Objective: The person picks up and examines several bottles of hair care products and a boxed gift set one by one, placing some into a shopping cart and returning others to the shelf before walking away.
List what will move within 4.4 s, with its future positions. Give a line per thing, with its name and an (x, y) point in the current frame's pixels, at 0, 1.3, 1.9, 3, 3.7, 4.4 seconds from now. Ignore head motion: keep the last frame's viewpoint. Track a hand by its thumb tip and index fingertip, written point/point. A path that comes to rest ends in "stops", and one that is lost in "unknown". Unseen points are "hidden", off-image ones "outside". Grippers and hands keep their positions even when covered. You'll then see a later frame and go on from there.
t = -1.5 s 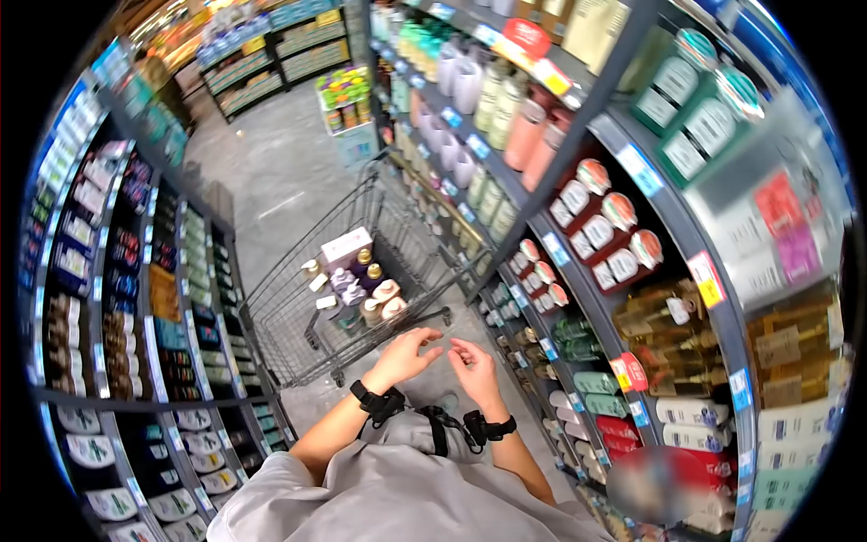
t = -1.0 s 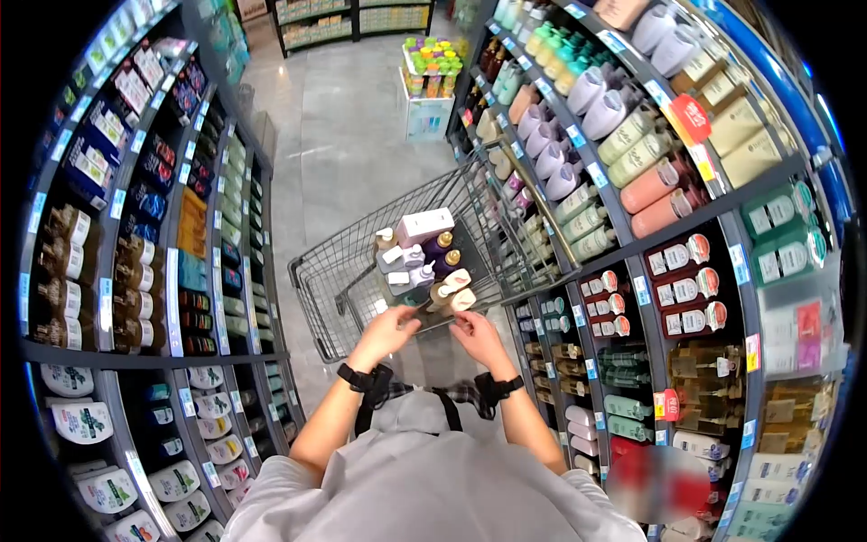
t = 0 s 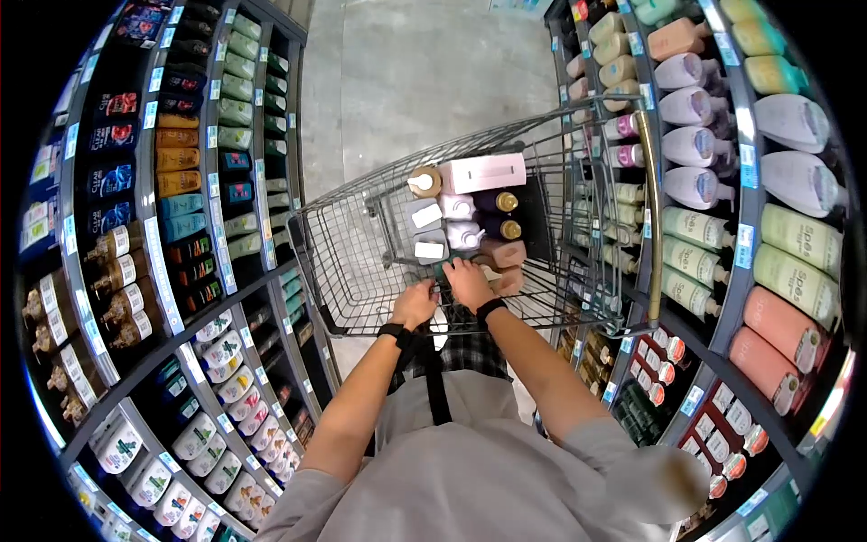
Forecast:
dark green pump bottle: (442, 285) (466, 388) (606, 470) hidden hidden hidden
left hand: (435, 293)/(429, 280) (448, 440)/(459, 396) (573, 510)/(616, 485) unknown
right hand: (457, 277)/(451, 264) (469, 444)/(498, 402) (566, 525)/(616, 499) unknown

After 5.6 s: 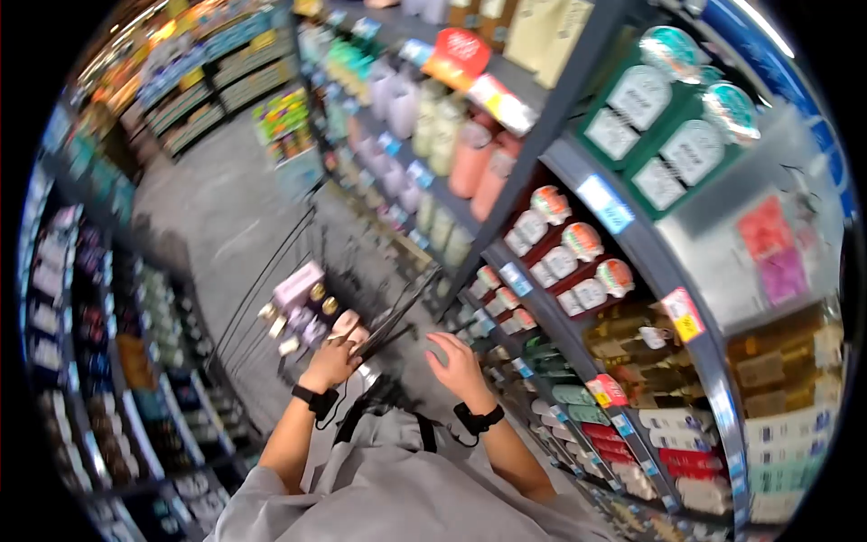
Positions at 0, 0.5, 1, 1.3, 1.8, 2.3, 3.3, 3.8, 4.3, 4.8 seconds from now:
wire shopping cart: (318, 309) (294, 323) (286, 318) (275, 310) (263, 273) (256, 232) (244, 201) (255, 208) stops
cream and gray esuns pump bottle: (290, 348) (290, 348) (290, 348) (290, 348) (290, 348) (290, 348) (290, 348) (267, 266) (262, 275) (234, 227)
left hand: (360, 357)/(355, 343) (306, 441)/(282, 421) (294, 440)/(278, 414) (282, 428)/(264, 403) (263, 378)/(244, 358) (246, 329)/(229, 316) (216, 261)/(216, 262) (232, 233)/(233, 236) (239, 234)/(233, 232) (222, 205)/(219, 195)
right hand: (430, 348)/(431, 332) (367, 391)/(358, 352) (367, 381)/(354, 343) (364, 371)/(345, 337) (337, 332)/(320, 299) (306, 286)/(298, 255) (268, 211)/(274, 209) (240, 222)/(241, 216) (232, 219)/(235, 214) (199, 179)/(203, 172)

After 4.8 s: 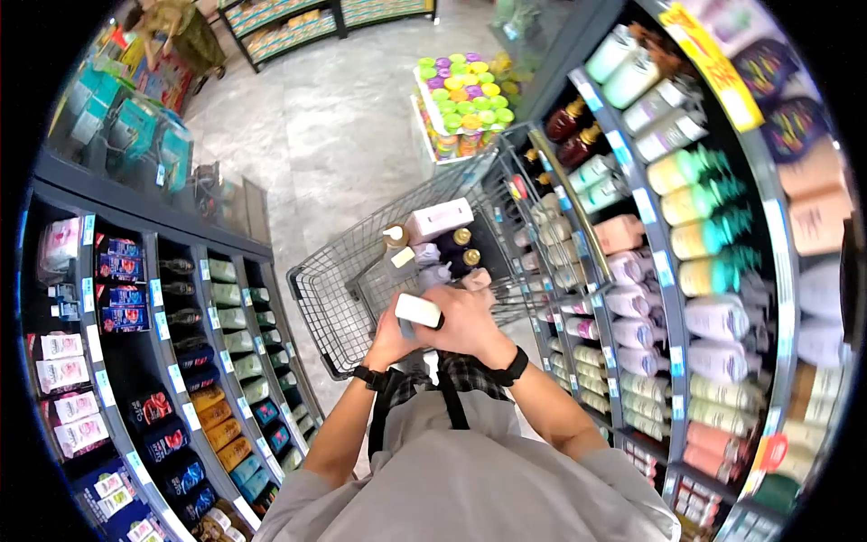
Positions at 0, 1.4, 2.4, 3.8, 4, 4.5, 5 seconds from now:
cream and gray esuns pump bottle: (420, 322) (683, 489) (792, 485) (785, 491) stops
left hand: (434, 332)/(420, 294) (675, 535)/(701, 507) unknown
right hand: (421, 319)/(425, 298) (668, 531)/(702, 513) unknown

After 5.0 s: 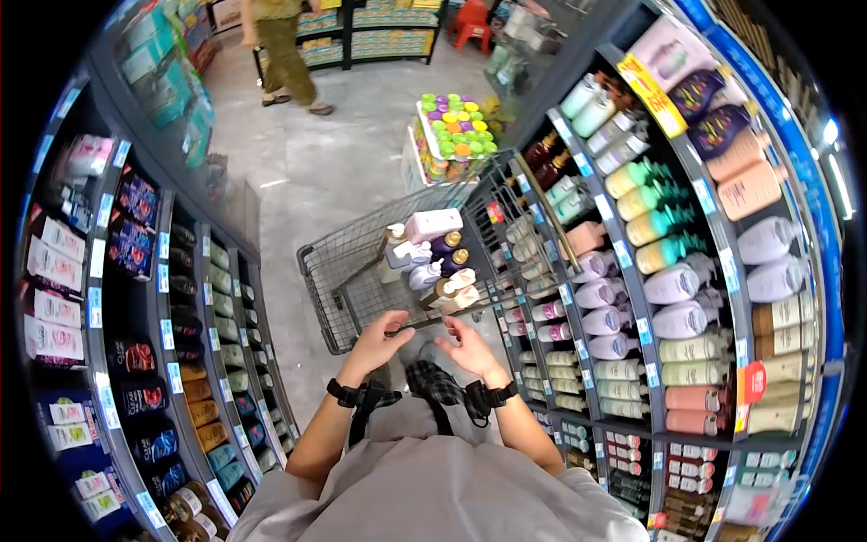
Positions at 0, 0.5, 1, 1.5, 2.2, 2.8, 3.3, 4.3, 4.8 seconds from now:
cream and gray esuns pump bottle: (401, 253) (401, 253) (398, 252) (395, 269) (386, 299) (475, 328) (616, 425) (751, 440) (787, 388)
left hand: (413, 329)/(407, 313) (386, 291)/(374, 284) (398, 273)/(381, 268) (390, 287)/(375, 274) (404, 317)/(389, 287) (485, 353)/(482, 327) (627, 449)/(630, 425) (760, 441)/(784, 422) (779, 406)/(796, 382)
right hand: (437, 338)/(445, 316) (411, 273)/(413, 257) (401, 250)/(399, 247) (399, 263)/(397, 258) (387, 296)/(393, 253) (480, 385)/(487, 346) (607, 470)/(603, 435) (751, 443)/(774, 445) (768, 406)/(786, 410)

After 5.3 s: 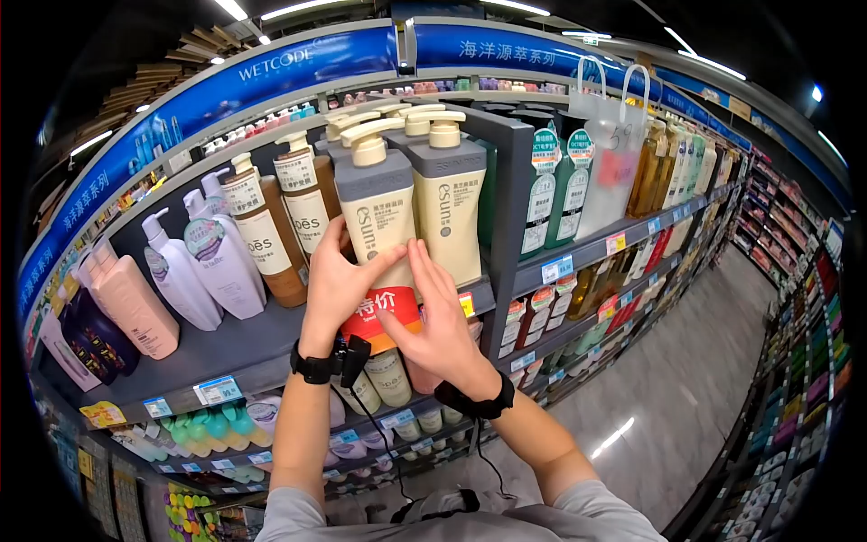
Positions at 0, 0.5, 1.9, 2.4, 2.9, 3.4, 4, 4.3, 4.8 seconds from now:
left hand: (399, 247)/(367, 216) (405, 243)/(361, 214) outside outside outside outside outside outside outside
right hand: (388, 309)/(417, 240) (398, 334)/(417, 271) outside outside outside outside outside outside outside

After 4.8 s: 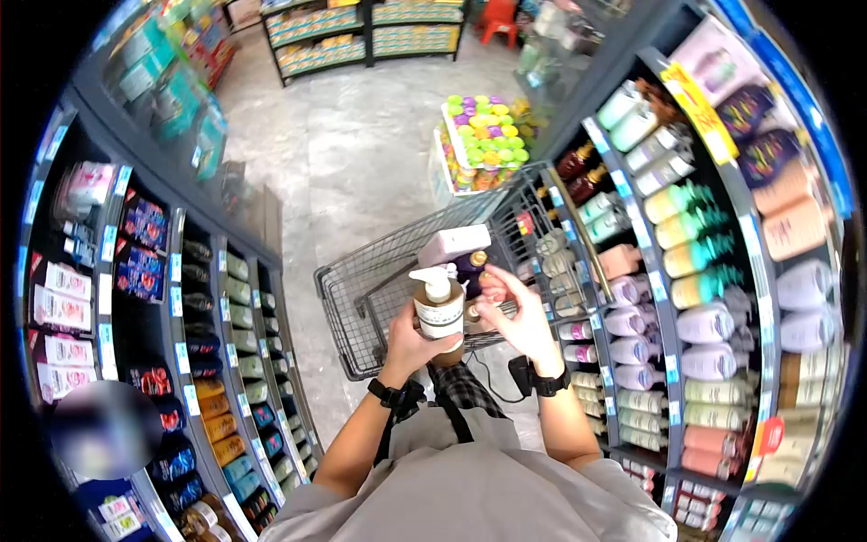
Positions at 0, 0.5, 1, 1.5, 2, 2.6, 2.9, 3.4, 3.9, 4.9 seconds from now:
brown Spes pump bottle: (440, 314) (551, 358) (678, 426) (756, 429) (805, 398) (806, 401) (805, 404) (805, 401) stops
left hand: (459, 332)/(434, 295) (572, 385)/(569, 340) (683, 435)/(688, 416) (746, 462)/(767, 427) (797, 423)/(817, 393) (801, 422)/(811, 394) (801, 423)/(813, 392) (797, 424)/(814, 390) (729, 453)/(746, 438) (457, 337)/(451, 317)
right hand: (475, 307)/(487, 263) (535, 409)/(566, 362) (670, 463)/(690, 436) (741, 460)/(770, 451) (793, 423)/(812, 425) (787, 423)/(799, 429) (787, 423)/(799, 429) (769, 443)/(782, 447) (685, 440)/(701, 432) (486, 355)/(496, 342)

